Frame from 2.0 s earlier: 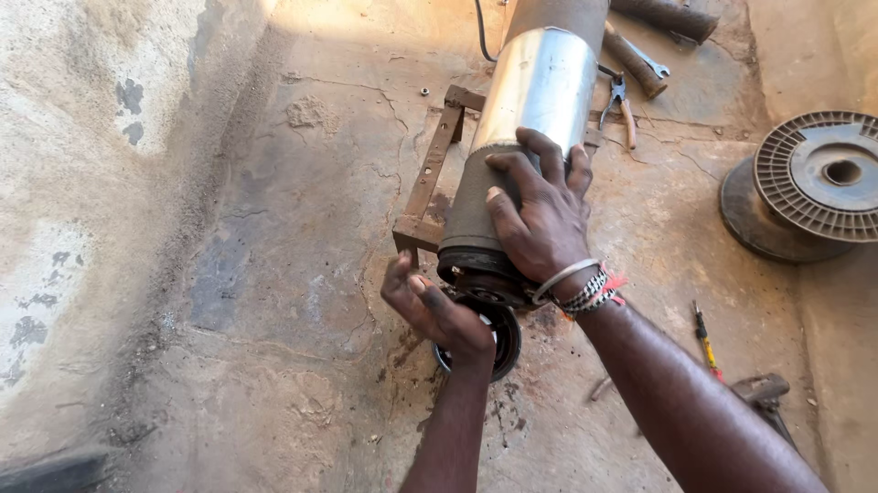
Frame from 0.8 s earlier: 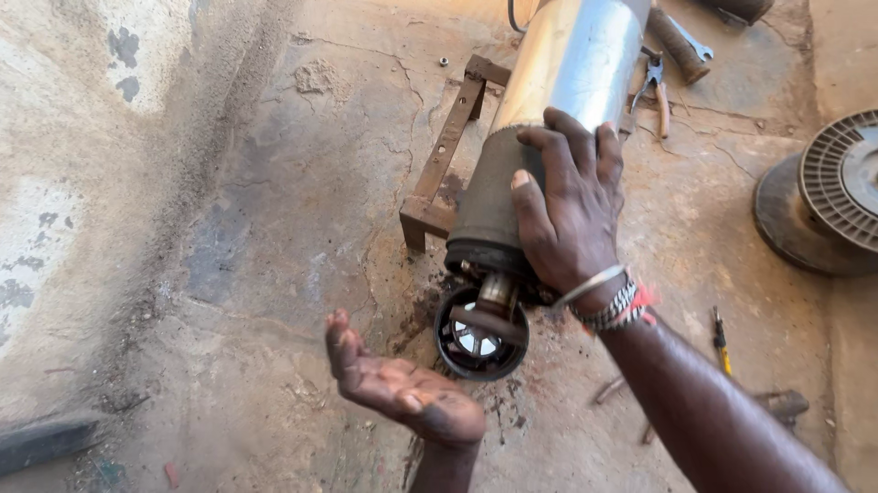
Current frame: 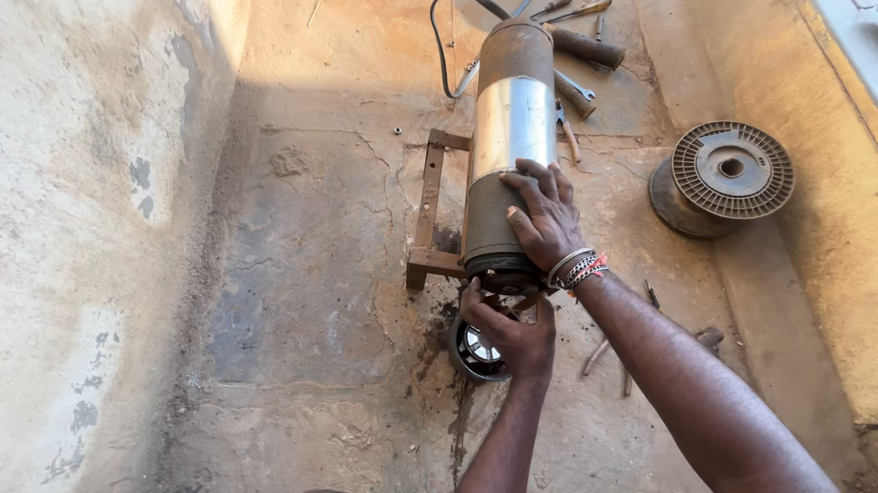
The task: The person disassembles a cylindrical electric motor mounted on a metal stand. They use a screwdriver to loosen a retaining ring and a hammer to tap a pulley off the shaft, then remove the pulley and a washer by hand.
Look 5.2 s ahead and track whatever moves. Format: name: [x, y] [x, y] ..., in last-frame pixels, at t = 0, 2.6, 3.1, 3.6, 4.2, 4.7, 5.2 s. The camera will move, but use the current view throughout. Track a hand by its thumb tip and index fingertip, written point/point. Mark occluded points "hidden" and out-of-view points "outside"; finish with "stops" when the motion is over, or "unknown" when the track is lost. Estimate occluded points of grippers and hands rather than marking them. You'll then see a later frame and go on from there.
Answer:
rotor shaft with metal disc end: [508, 285] [519, 250] [505, 258] [512, 282] [499, 281] [507, 249] [543, 250]
left hand: [544, 293]/[478, 283] [517, 271]/[466, 240] [539, 260]/[480, 259] [541, 281]/[480, 275] [484, 318]/[424, 331] [481, 253]/[443, 236] [440, 129]/[421, 137]

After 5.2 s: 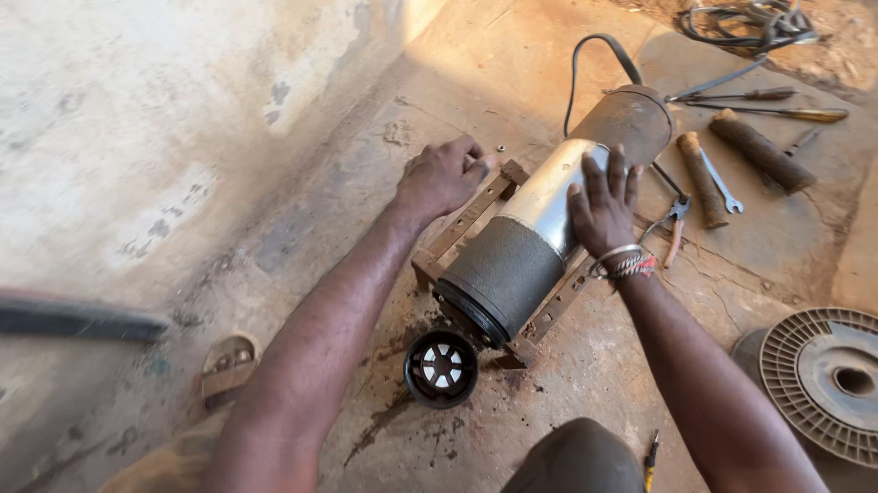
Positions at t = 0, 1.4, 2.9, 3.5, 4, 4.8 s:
rotor shaft with metal disc end: [464, 326] [464, 326] [464, 326] [466, 296] [441, 305] [451, 324]
left hand: [491, 169]/[479, 168] [670, 120]/[674, 100] [535, 232]/[563, 241] [543, 221]/[572, 236] [594, 217]/[572, 216] [534, 257]/[563, 264]
right hand: [574, 191]/[587, 160] [421, 259]/[525, 273] [431, 350]/[467, 376] [459, 317]/[500, 349] [425, 280]/[473, 327] [440, 355]/[483, 390]

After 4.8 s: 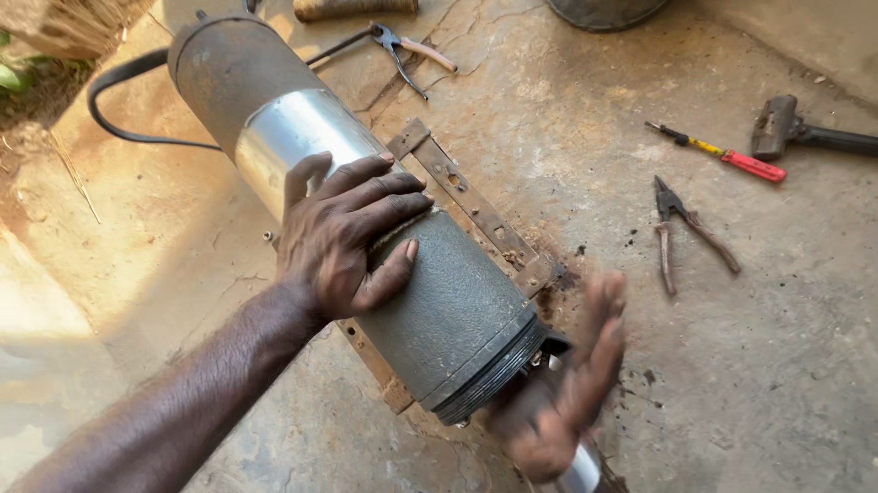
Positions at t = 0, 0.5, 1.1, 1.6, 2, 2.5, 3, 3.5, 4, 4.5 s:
rotor shaft with metal disc end: [510, 400] [484, 369] [516, 410] [492, 381] [488, 365] [513, 402] [523, 393] [484, 367] [502, 402] [527, 406]
left hand: [412, 247]/[427, 201] [378, 230]/[401, 198] [388, 226]/[402, 200] [391, 222]/[411, 200] [380, 221]/[407, 202] [377, 225]/[400, 204] [382, 237]/[404, 205] [373, 223]/[397, 203] [363, 221]/[387, 207] [397, 240]/[404, 218]
right hand: [560, 423]/[617, 354] [463, 413]/[530, 349] [509, 457]/[565, 396] [545, 367]/[578, 287] [462, 407]/[533, 346] [475, 432]/[538, 371] [565, 390]/[594, 307] [476, 411]/[532, 344] [465, 426]/[522, 362] [566, 408]/[636, 338]

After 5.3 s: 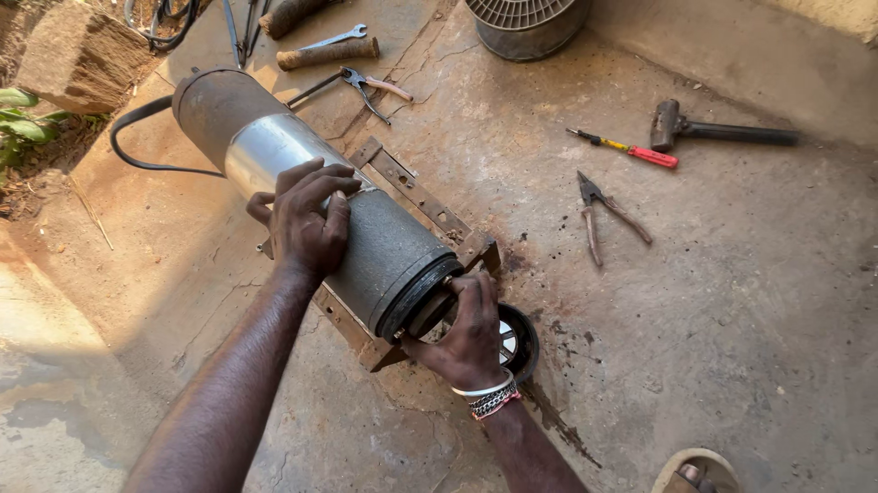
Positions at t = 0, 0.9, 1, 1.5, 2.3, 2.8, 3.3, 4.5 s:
rotor shaft with metal disc end: [432, 314] [439, 303] [435, 313] [450, 329] [392, 284] [429, 300] [445, 326] [433, 306]
left hand: [344, 198]/[361, 188] [346, 195]/[361, 187] [344, 195]/[360, 187] [345, 194]/[365, 184] [338, 172]/[350, 164] [337, 183]/[352, 174] [334, 189]/[349, 176] [329, 202]/[347, 181]
right hand: [401, 335]/[454, 290] [482, 271]/[497, 228] [481, 297]/[497, 261] [415, 343]/[469, 292] [438, 273]/[464, 221] [394, 325]/[456, 269] [438, 359]/[476, 300] [400, 331]/[455, 278]

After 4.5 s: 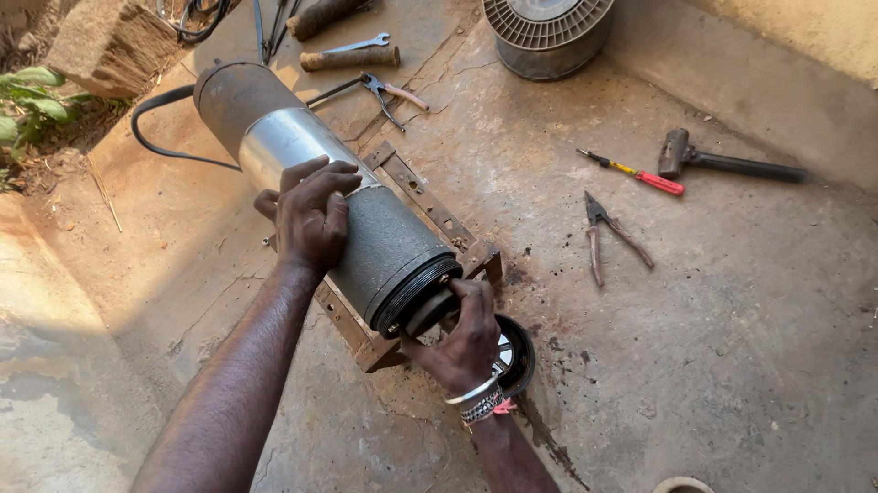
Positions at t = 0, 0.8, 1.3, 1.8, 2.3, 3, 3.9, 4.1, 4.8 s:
rotor shaft with metal disc end: [431, 312] [441, 308] [432, 304] [458, 323] [458, 323] [458, 323] [430, 304] [431, 309] [434, 311]
red and yellow screwdriver: [631, 171] [631, 171] [631, 171] [631, 171] [619, 188] [499, 398] [485, 357] [548, 362] [582, 263]
left hand: [338, 202]/[357, 183] [345, 202]/[364, 185] [341, 201]/[360, 186] [330, 204]/[348, 187] [338, 195]/[356, 181] [355, 195]/[365, 183] [383, 235]/[399, 202] stops
right hand: [396, 335]/[455, 287] [465, 315]/[496, 273] [396, 332]/[454, 284] [528, 296]/[544, 264] [631, 224]/[632, 207] [506, 441]/[509, 398] [507, 408]/[507, 378] [561, 390]/[560, 370] [398, 329]/[455, 280]

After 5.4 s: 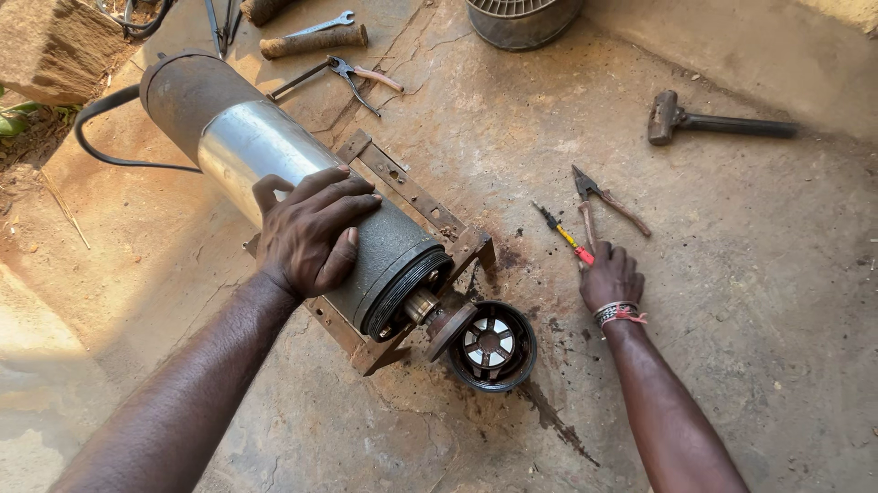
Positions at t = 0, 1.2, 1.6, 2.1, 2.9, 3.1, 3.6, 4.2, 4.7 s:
rotor shaft with metal disc end: [451, 331] [454, 338] [409, 309] [421, 309] [454, 335] [449, 332] [449, 332] [449, 332] [456, 355]
red and yellow screwdriver: [568, 238] [509, 401] [466, 366] [572, 251] [605, 176] [605, 176] [582, 273] [492, 396] [512, 425]
right hand: [584, 271]/[602, 249] [532, 448]/[525, 414] [494, 404]/[489, 371] [564, 291]/[579, 259] [469, 361]/[497, 298] [579, 238]/[614, 200] [591, 296]/[598, 277] [504, 434]/[504, 401] [532, 442]/[540, 433]

